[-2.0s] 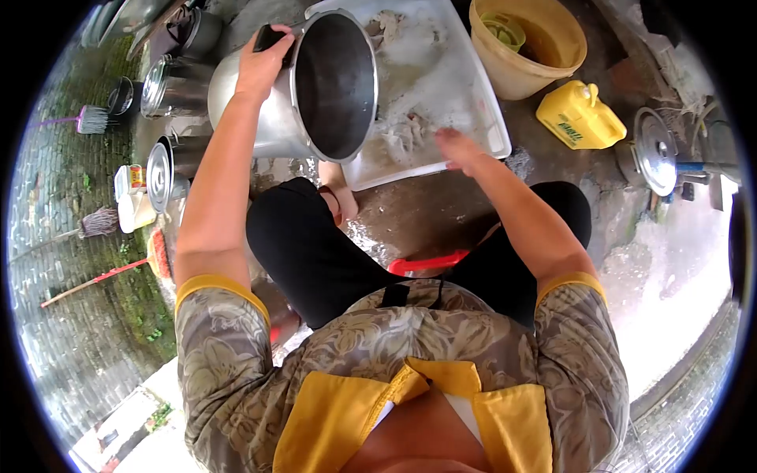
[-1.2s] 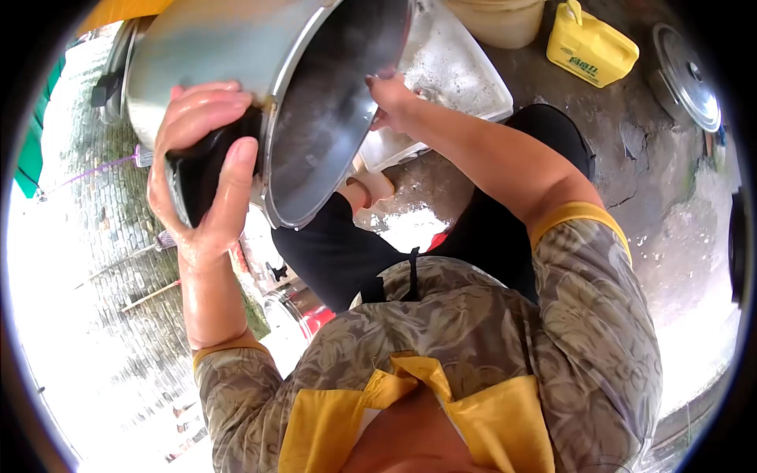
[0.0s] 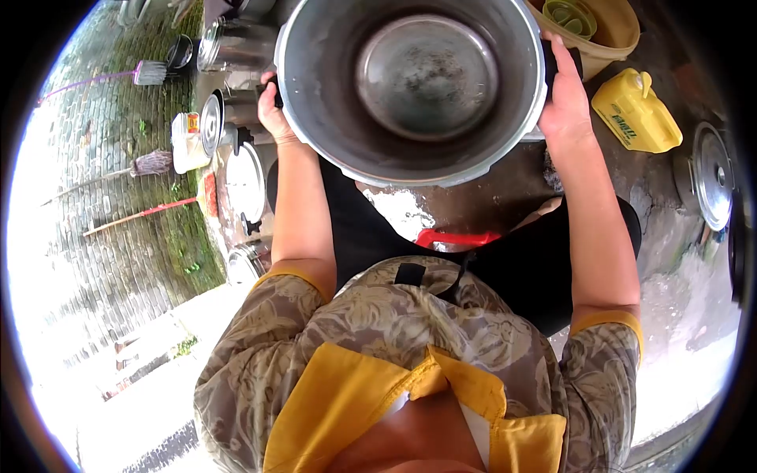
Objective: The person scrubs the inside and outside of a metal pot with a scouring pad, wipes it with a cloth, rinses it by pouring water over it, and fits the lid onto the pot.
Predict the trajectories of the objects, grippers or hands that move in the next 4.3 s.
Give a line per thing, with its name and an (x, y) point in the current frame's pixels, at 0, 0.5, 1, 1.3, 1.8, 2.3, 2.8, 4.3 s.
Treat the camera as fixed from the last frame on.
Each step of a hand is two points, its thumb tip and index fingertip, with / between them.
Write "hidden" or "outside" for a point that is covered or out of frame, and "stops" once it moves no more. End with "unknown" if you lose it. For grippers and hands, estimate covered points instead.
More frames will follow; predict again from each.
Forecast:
metal pressure cooker pot: (412, 77) (413, 97) (396, 130) (410, 139) (410, 136) (399, 83) (330, 33) (288, 60)
green plastic bowl: (569, 18) (569, 18) (569, 18) (569, 18) (569, 18) (569, 18) (579, 33) (328, 12)
left hand: (272, 87)/(269, 80) (310, 122)/(342, 113) (357, 93)/(340, 23) (440, 106)/(461, 15) (454, 114)/(460, 60) (315, 33)/(318, 22) (266, 23)/(260, 18) (267, 17)/(266, 17)
right hand: (554, 38)/(530, 32) outside (406, 44)/(403, 37) (412, 68)/(408, 52) (417, 111)/(391, 33) (626, 18)/(631, 24) (593, 33)/(601, 36) (340, 8)/(345, 9)

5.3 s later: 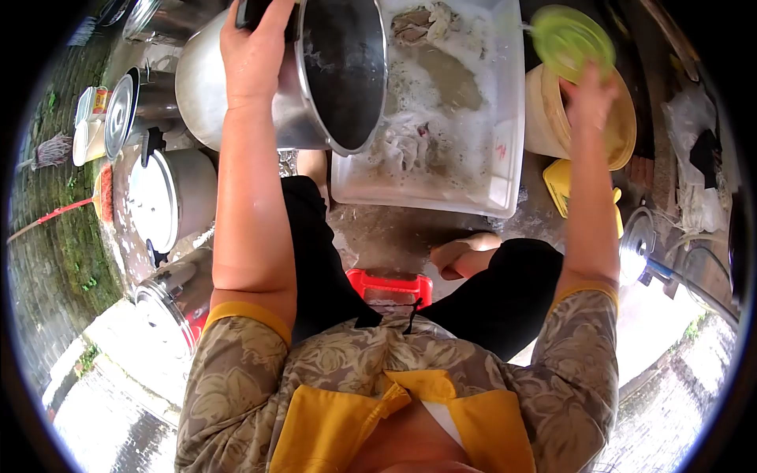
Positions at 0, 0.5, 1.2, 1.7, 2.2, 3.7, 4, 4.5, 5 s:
metal pressure cooker pot: (296, 77) (308, 84) (291, 73) (287, 73) (301, 70) (506, 49) (587, 173) (651, 349) (647, 429)
green plastic bowl: (572, 44) (580, 111) stops
left hand: outside (236, 31)/(249, 25) (259, 55)/(264, 43) (270, 55)/(272, 46) (304, 36)/(307, 29) (664, 310)/(674, 305) (651, 332)/(658, 330) (613, 403)/(621, 403) outside
right hand: (581, 59)/(602, 73) (352, 113)/(349, 95) (284, 149)/(285, 141) (310, 111)/(309, 105) (288, 176)/(286, 167) (456, 96)/(445, 101) (515, 129)/(500, 133) (630, 209)/(611, 202) (663, 297)/(645, 288)

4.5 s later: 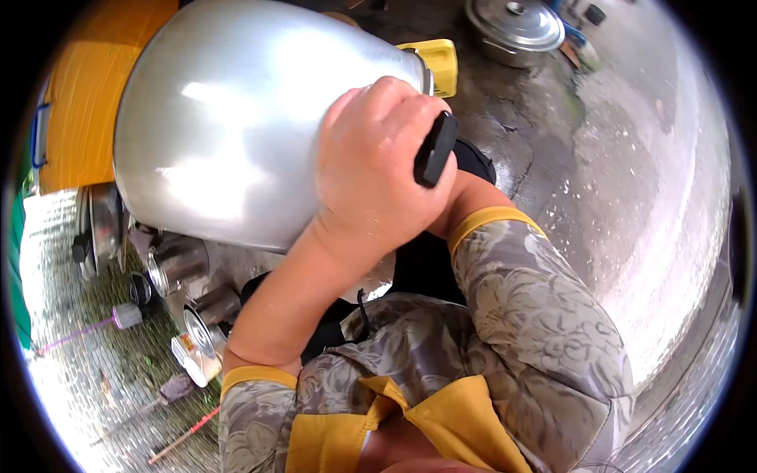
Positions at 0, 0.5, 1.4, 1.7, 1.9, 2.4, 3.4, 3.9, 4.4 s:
metal pressure cooker pot: (260, 128) (512, 11) (568, 159) (553, 148) (544, 147) (505, 159) (505, 159) (505, 159) hidden
pressure cooker lid with black handles: (86, 231) (86, 231) (86, 231) (86, 231) (86, 231) (86, 231) (85, 219) (73, 353) (201, 297)
left hand: (431, 138)/(436, 118) (591, 85)/(650, 92) (494, 116)/(494, 117) (490, 119)/(496, 128) (494, 120)/(491, 125) (372, 56)/(378, 64) (66, 246)/(70, 237) (89, 377)/(79, 352) (172, 396)/(189, 359)
right hand: (321, 71)/(349, 75) (433, 6)/(464, 26) (612, 188)/(615, 191) (609, 173)/(619, 175) (608, 174)/(617, 173) (612, 153)/(627, 154) (250, 246)/(248, 244) (239, 228)/(240, 223) outside/(173, 1)

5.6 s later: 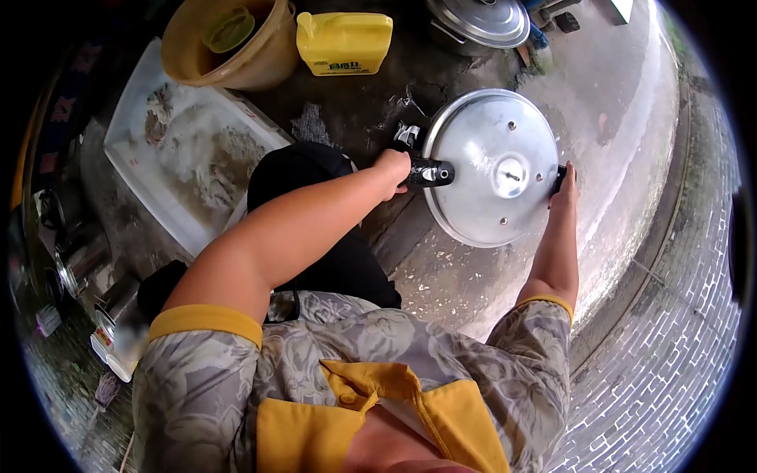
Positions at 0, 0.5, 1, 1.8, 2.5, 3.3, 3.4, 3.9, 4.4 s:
metal pressure cooker pot: (473, 173) (472, 173) (455, 164) (463, 165) (517, 156) (548, 124) stops
pressure cooker lid with black handles: (492, 168) (488, 168) (487, 166) (495, 168) (548, 162) (592, 133) stops
left hand: (409, 153)/(413, 164) (407, 156)/(404, 160) (406, 189)/(422, 125) (411, 147)/(428, 122) (424, 131)/(431, 96) (214, 241)/(200, 222) (244, 255)/(236, 244) (306, 284)/(305, 284) (298, 243)/(305, 243)
right hand: (570, 165)/(559, 169) (565, 159)/(553, 168) (557, 163)/(557, 178) (554, 187)/(547, 187) (532, 236)/(530, 229) (565, 166)/(562, 155) (551, 159)/(549, 150) (139, 117)/(135, 97) (184, 11)/outside

